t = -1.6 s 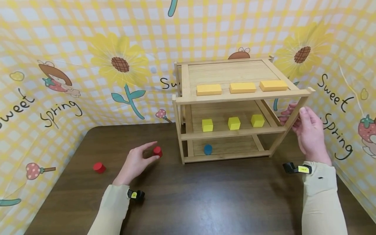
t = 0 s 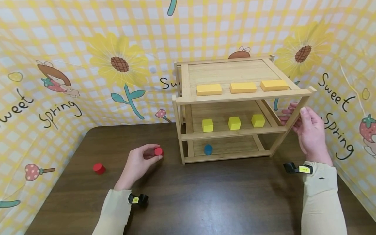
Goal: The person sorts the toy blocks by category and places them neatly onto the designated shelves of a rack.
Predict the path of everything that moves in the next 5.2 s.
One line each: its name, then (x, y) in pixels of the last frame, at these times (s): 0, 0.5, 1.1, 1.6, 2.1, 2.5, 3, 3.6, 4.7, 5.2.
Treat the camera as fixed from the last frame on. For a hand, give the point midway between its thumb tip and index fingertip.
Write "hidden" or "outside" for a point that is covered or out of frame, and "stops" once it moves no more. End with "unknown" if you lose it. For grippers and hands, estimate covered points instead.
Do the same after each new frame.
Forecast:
red cylinder block: (159, 152) (162, 151) (164, 152) (168, 154) (172, 157) (180, 161) (189, 163) (202, 168) (216, 169) (219, 165)
left hand: (155, 151) (158, 151) (160, 152) (164, 155) (170, 158) (177, 161) (186, 164) (199, 168) (212, 168) (215, 164)

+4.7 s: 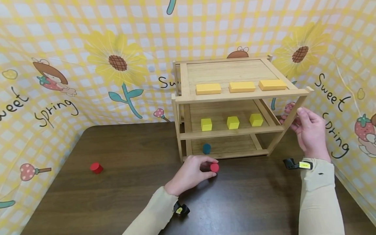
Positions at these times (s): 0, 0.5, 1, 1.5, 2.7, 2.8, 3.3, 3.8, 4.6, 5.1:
red cylinder block: (214, 168) (218, 164) (222, 158) (224, 149) stops
left hand: (211, 167) (213, 163) (217, 157) (220, 149) (220, 146) (220, 146) (222, 145) (222, 149) (213, 156) (200, 161)

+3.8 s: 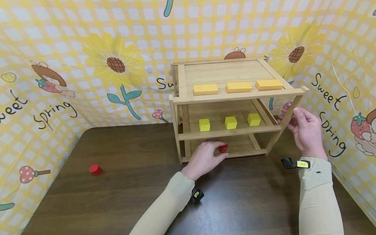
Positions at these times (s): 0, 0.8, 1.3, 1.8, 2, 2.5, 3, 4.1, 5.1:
left hand: (221, 149) (212, 156) (198, 161) (182, 167) (176, 167) (150, 156) (117, 148) (95, 165) (95, 165)

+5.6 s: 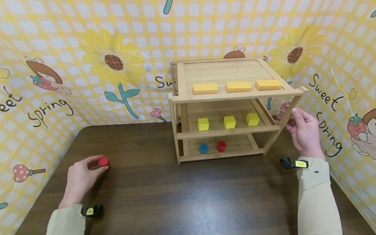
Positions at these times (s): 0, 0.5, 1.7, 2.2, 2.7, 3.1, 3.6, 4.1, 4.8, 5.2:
red cylinder block: (104, 162) (114, 162) (134, 161) (143, 165) (154, 168) (165, 170) (179, 174) (195, 177) (208, 172) (214, 168)
left hand: (102, 161) (112, 161) (131, 161) (139, 164) (151, 167) (161, 170) (176, 174) (191, 176) (205, 171) (210, 168)

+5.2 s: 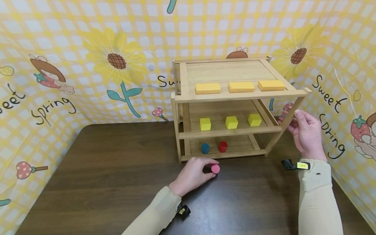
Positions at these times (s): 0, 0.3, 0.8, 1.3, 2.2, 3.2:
red cylinder block: (215, 168) (221, 166) (232, 164) (244, 163) (243, 148) (241, 145)
left hand: (211, 168) (217, 166) (227, 164) (238, 163) (237, 148) (235, 144)

